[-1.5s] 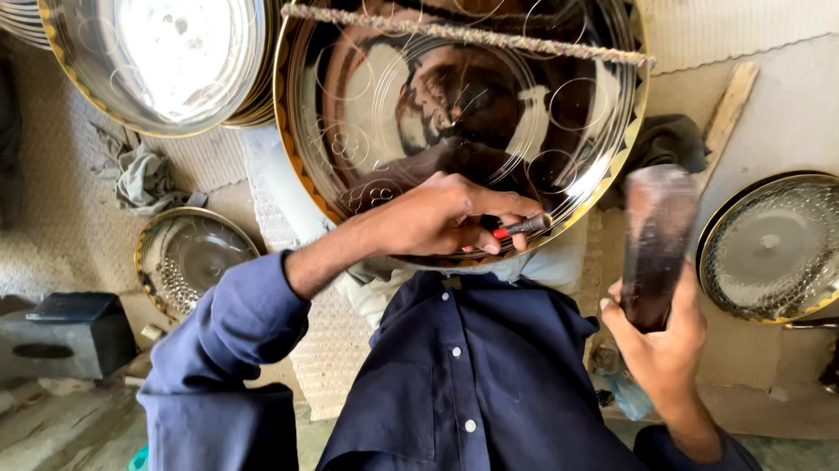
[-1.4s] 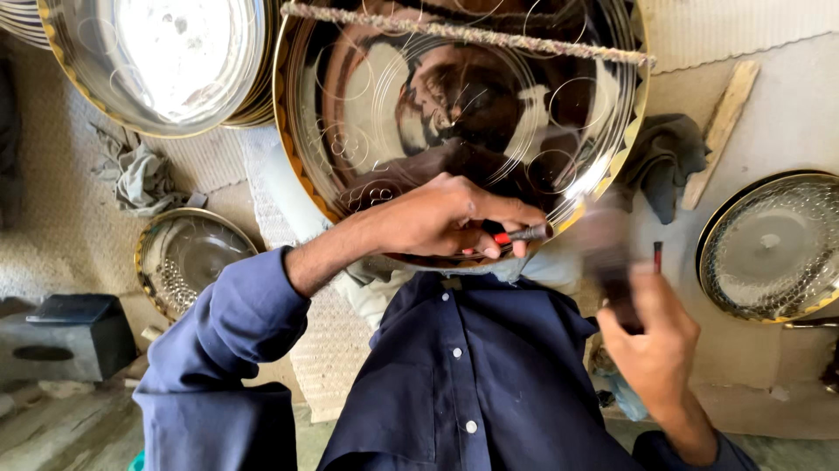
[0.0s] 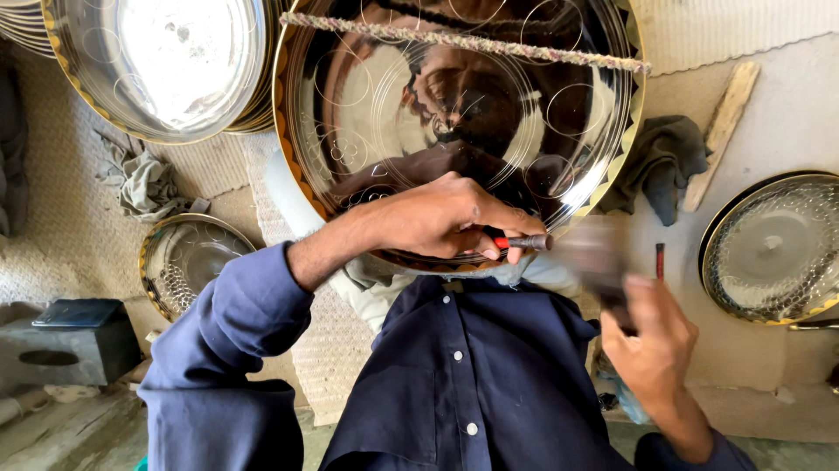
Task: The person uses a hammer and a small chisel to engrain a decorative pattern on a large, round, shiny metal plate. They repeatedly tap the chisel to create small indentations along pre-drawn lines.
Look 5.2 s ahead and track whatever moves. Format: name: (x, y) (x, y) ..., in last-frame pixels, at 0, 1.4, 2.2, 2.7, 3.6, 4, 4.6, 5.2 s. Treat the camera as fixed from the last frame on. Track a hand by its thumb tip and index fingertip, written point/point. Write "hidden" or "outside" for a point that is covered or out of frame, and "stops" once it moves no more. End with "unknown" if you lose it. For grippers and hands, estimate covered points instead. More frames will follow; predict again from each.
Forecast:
dark wooden mallet: (603, 275) (606, 159) (589, 159) (581, 148) (605, 269) (645, 257) (675, 241) (586, 172)
small chisel with red band: (520, 242) (491, 188) (446, 184) (473, 184) (527, 249) (533, 236) (521, 214) (448, 185)
left hand: (487, 243)/(547, 225) (478, 220)/(491, 165) (464, 206)/(440, 166) (480, 210)/(472, 164) (501, 256)/(559, 232) (509, 244)/(564, 220) (500, 231)/(540, 195) (465, 203)/(441, 164)
right hand: (606, 310)/(630, 277) (644, 232)/(639, 136) (647, 184)/(610, 131) (659, 201)/(602, 125) (610, 300)/(641, 267) (620, 294)/(676, 258) (627, 269)/(675, 242) (656, 223)/(622, 161)

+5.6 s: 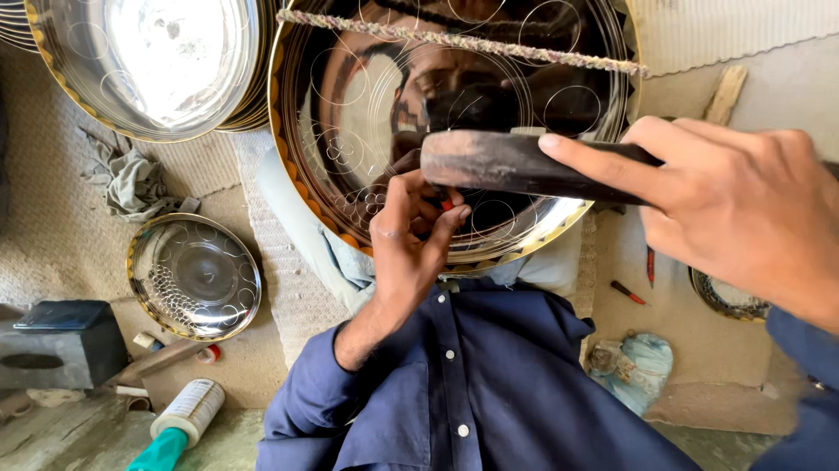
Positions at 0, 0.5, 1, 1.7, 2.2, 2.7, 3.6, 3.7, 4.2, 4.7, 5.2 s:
dark wooden mallet: (557, 166) (567, 158) (699, 106) (669, 230) (711, 143) (659, 114) (617, 163) (606, 171) (652, 163) (618, 166) (583, 179)
small chisel with red band: (443, 198) (394, 182) (390, 200) (420, 167) (426, 166) (426, 167) (491, 174) (493, 179) (497, 186) (477, 162) (476, 184)
left hand: (462, 207)/(437, 175) (422, 193)/(385, 159) (413, 198)/(386, 186) (440, 186)/(417, 139) (445, 185)/(417, 148) (444, 185)/(419, 153) (472, 199)/(495, 152) (473, 201)/(499, 152) (479, 207)/(508, 161) (467, 188)/(484, 139) (467, 198)/(495, 158)
right hand: (669, 195)/(567, 144) (634, 207)/(592, 125) (612, 185)/(721, 126) (586, 233)/(654, 211) (621, 224)/(672, 205) (625, 212)/(718, 113) (641, 222)/(663, 154) (642, 231)/(655, 163) (624, 231)/(673, 147) (627, 217)/(665, 156) (647, 219)/(633, 173)

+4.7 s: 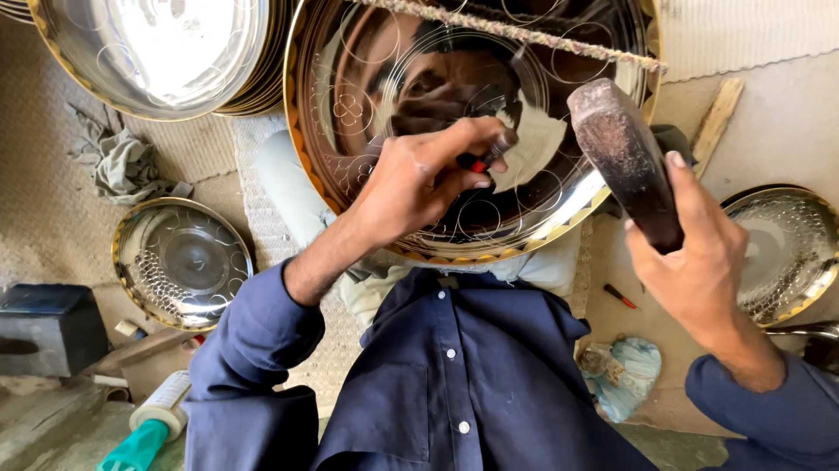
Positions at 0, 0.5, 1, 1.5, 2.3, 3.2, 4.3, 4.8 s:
dark wooden mallet: (629, 164) (593, 176) (574, 104) (549, 96) (656, 99) (684, 195) (722, 243) (648, 180)
small chisel with red band: (492, 153) (490, 175) (439, 160) (433, 162) (399, 210) (481, 180) (513, 204) (508, 197)
left hand: (478, 179)/(501, 129) (479, 190)/(511, 149) (449, 175)/(437, 134) (448, 180)/(428, 139) (422, 195)/(394, 185) (477, 211)/(488, 153) (488, 224)/(533, 180) (477, 217)/(517, 172)
right hand: (635, 215)/(678, 154) (654, 218)/(646, 171) (647, 165)/(597, 83) (636, 162)/(574, 73) (634, 160)/(752, 67) (597, 244)/(638, 214) (634, 267)/(724, 232) (630, 243)/(681, 173)

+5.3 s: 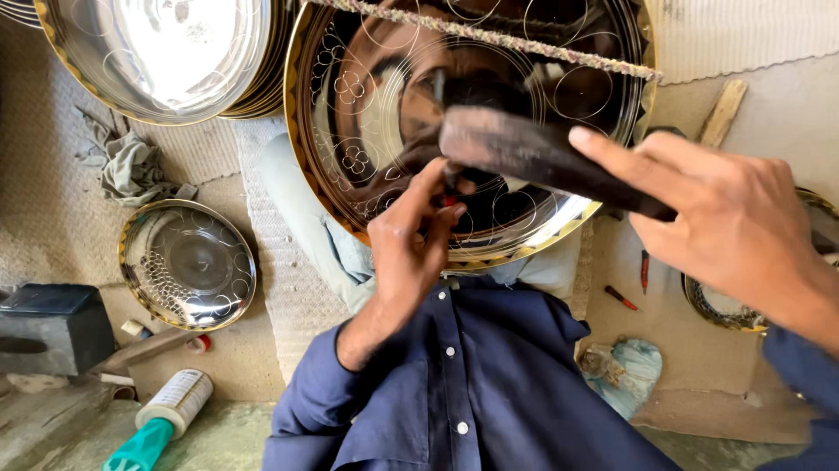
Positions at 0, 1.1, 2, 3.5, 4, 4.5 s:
dark wooden mallet: (561, 157) (542, 134) (589, 197) (639, 286) (599, 204) (540, 108)
small chisel with red band: (450, 188) (428, 187) (496, 204) (526, 243) (507, 197) (431, 177)
left hand: (452, 207)/(448, 154) (454, 201)/(423, 169) (484, 219)/(512, 168) (498, 248)/(556, 237) (482, 206)/(523, 173) (446, 191)/(427, 154)
right hand: (647, 206)/(588, 143) (666, 173)/(572, 120) (653, 249)/(627, 181) (604, 293)/(618, 287) (629, 250)/(646, 197) (643, 163)/(566, 92)

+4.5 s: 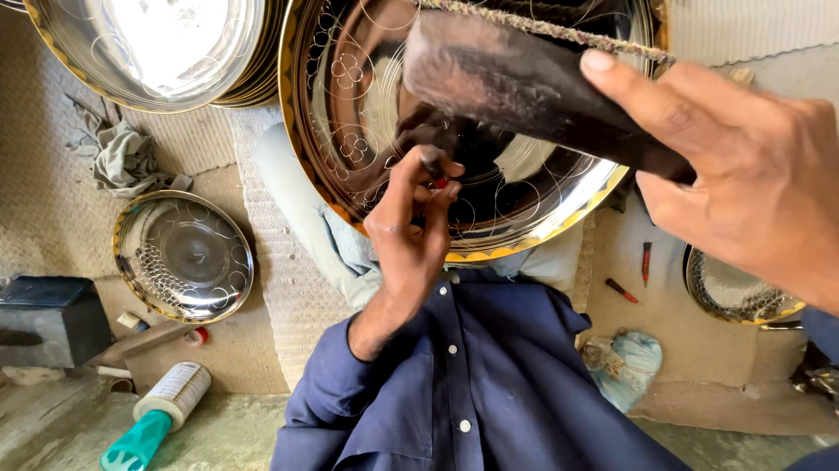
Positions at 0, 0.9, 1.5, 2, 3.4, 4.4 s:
dark wooden mallet: (551, 98) (559, 61) (587, 147) (652, 193) (575, 147) (610, 243)
small chisel with red band: (435, 170) (413, 178) (464, 175) (524, 193) (459, 183) (537, 224)
left hand: (450, 185)/(431, 146) (447, 185)/(408, 170) (473, 187)/(468, 143) (494, 210)/(542, 170) (467, 193)/(446, 147) (512, 233)/(574, 210)
right hand: (658, 157)/(580, 80) (672, 125)/(621, 29) (700, 193)/(607, 123) (633, 242)/(682, 169) (682, 187)/(601, 120) (635, 290)/(659, 242)

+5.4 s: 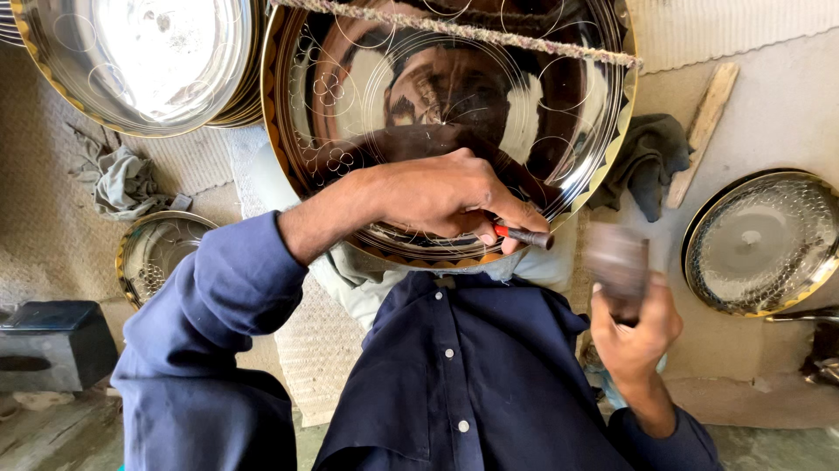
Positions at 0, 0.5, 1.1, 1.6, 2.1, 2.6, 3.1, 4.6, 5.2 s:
dark wooden mallet: (617, 272) (642, 243) (621, 246) (593, 257) (593, 242) (555, 141) (565, 56) (553, 159) (600, 167)
small chisel with red band: (522, 235) (494, 193) (505, 222) (508, 231) (502, 214) (438, 174) (407, 182) (423, 187) (467, 181)
left hand: (497, 237)/(561, 229) (476, 213)/(513, 169) (479, 232)/(529, 207) (481, 238)/(538, 222) (476, 225)/(528, 202) (437, 194)/(440, 145) (425, 195)/(398, 166) (435, 201)/(411, 151) (457, 214)/(475, 152)
right hand: (598, 288)/(646, 268) (563, 259)/(602, 242) (579, 279)/(610, 260) (572, 286)/(625, 266) (588, 269)/(630, 241) (613, 197)/(591, 117) (623, 144)/(592, 31) (614, 195)/(566, 121) (617, 251)/(612, 169)

